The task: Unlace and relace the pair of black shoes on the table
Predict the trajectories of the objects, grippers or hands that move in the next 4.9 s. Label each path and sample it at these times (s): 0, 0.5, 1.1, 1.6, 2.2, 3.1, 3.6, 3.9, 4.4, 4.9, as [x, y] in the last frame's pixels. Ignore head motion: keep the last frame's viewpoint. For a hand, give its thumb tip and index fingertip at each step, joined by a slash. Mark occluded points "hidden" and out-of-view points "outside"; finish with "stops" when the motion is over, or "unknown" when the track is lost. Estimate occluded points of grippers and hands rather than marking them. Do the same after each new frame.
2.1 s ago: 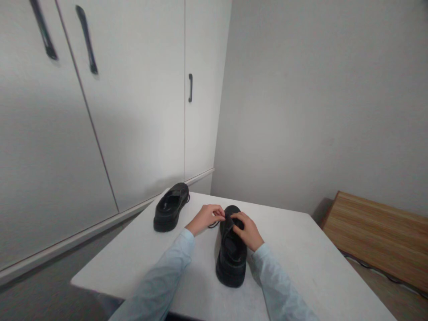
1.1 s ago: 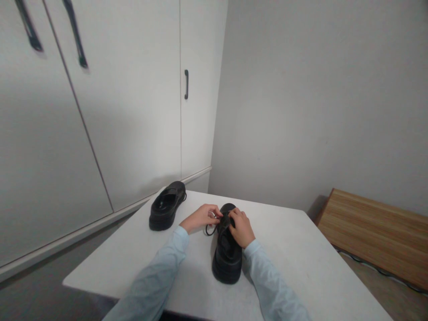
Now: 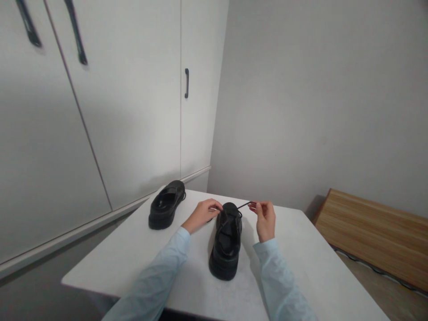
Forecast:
black shoelace: [238, 208] [241, 210] [247, 214] [242, 213] [238, 217] [237, 220] [236, 220] [234, 219] [226, 212] [217, 214]
left hand: [219, 212]/[222, 210] [230, 227]/[232, 209] [225, 224]/[229, 211] [228, 224]/[234, 220] [230, 225]/[235, 220] [232, 225]/[234, 222] [230, 224]/[233, 222] [234, 222]/[234, 222] [222, 201]/[222, 204] [214, 194]/[213, 197]
right hand: [258, 202]/[257, 205] [280, 200]/[280, 203] [297, 202]/[300, 204] [256, 207]/[256, 208] [240, 219]/[241, 215] [236, 220]/[236, 216] [235, 219]/[234, 216] [233, 223]/[236, 209] [231, 227]/[234, 209] [232, 227]/[234, 210]

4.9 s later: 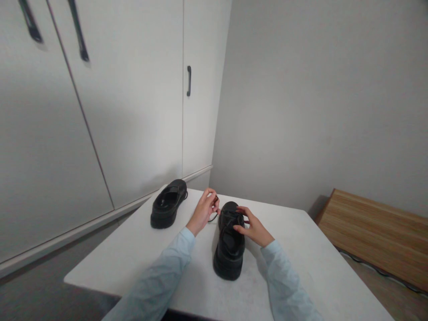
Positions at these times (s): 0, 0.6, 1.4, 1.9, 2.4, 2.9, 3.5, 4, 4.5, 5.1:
black shoelace: [220, 214] [219, 210] [218, 212] [225, 218] [226, 218] [226, 215] [233, 216] [238, 219] [237, 224] [223, 216]
left hand: [217, 194]/[215, 196] [214, 195]/[214, 197] [220, 201]/[220, 204] [226, 219]/[224, 218] [229, 219]/[226, 220] [230, 226]/[230, 210] [230, 230]/[233, 209] [229, 229]/[233, 210] [229, 228]/[232, 211] [205, 201]/[203, 202]
right hand: [235, 227]/[236, 209] [235, 227]/[235, 209] [235, 228]/[237, 212] [233, 224]/[231, 223] [230, 223]/[227, 222] [231, 223]/[230, 224] [237, 218]/[236, 221] [254, 208]/[250, 214] [251, 216]/[251, 225] [243, 222]/[247, 227]

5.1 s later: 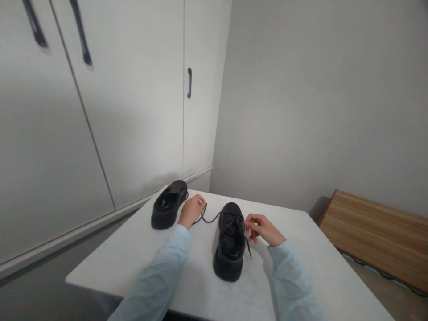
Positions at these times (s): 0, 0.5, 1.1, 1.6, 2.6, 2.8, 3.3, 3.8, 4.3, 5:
black shoelace: [223, 217] [222, 216] [221, 215] [232, 219] [248, 205] [250, 211] [245, 221] [244, 223] stops
left hand: [205, 202]/[204, 202] [195, 224]/[195, 219] [219, 201]/[219, 201] [235, 216]/[238, 214] [234, 216]/[237, 217] [235, 217]/[237, 218] [235, 217]/[237, 218] stops
right hand: [244, 223]/[247, 228] [245, 216]/[246, 216] [251, 210]/[250, 208] [235, 218]/[232, 211] [287, 202]/[289, 201] [295, 203]/[295, 202] [249, 215]/[248, 218] [245, 219]/[243, 221] stops

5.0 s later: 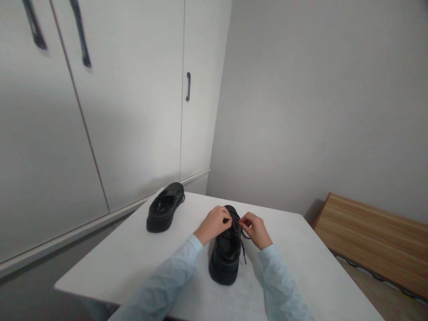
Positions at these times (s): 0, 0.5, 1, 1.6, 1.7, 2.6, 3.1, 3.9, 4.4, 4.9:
black shoelace: [240, 229] [240, 229] [240, 228] [235, 217] [233, 214] [229, 223] [229, 223] [220, 216] [220, 216] [226, 225]
left hand: [231, 221]/[233, 224] [233, 223]/[234, 224] [233, 224]/[233, 224] [229, 205]/[228, 208] [225, 200]/[224, 203] [219, 199]/[219, 202] [221, 201]/[221, 204] [187, 185]/[188, 185] [206, 194]/[206, 195] [221, 221]/[221, 220]
right hand: [241, 223]/[240, 225] [240, 222]/[238, 224] [239, 220]/[237, 220] [233, 227]/[235, 211] [232, 229]/[235, 212] [241, 217]/[241, 213] [244, 220]/[241, 219] [238, 221]/[238, 215] [234, 225]/[233, 220] [233, 219]/[226, 221]

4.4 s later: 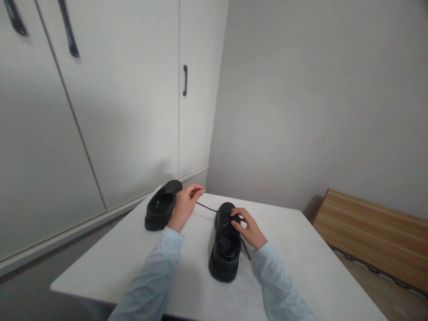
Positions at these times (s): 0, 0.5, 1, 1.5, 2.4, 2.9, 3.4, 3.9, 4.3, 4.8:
black shoelace: [219, 213] [225, 222] [224, 222] [224, 221] [226, 219] [235, 218] [240, 214] [241, 217] [237, 224] [238, 224]
left hand: [204, 191]/[204, 191] [220, 218]/[220, 217] [224, 214]/[222, 217] [221, 218]/[224, 216] [223, 218]/[225, 213] [230, 233]/[231, 207] [228, 230]/[231, 209] [228, 229]/[232, 211] [232, 223]/[231, 221] [232, 226]/[233, 223]
right hand: [233, 222]/[232, 216] [232, 216]/[225, 218] [231, 216]/[224, 218] [230, 215]/[224, 218] [227, 216]/[225, 222] [239, 206]/[236, 210] [278, 199]/[274, 205] [271, 200]/[269, 206] [236, 217]/[239, 217] [238, 216]/[242, 214]

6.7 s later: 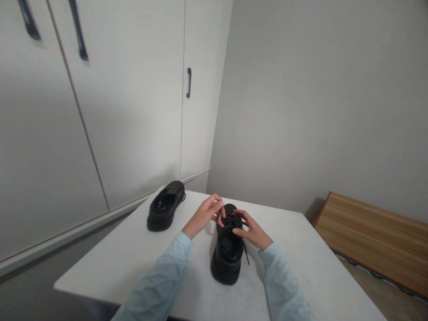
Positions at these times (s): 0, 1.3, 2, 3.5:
left hand: [224, 203]/[221, 207] [226, 211]/[224, 214] [223, 212]/[222, 215] [229, 213]/[227, 215]
right hand: [233, 231]/[233, 212] [239, 215]/[240, 217] [239, 215]/[241, 218] [240, 216]/[243, 220]

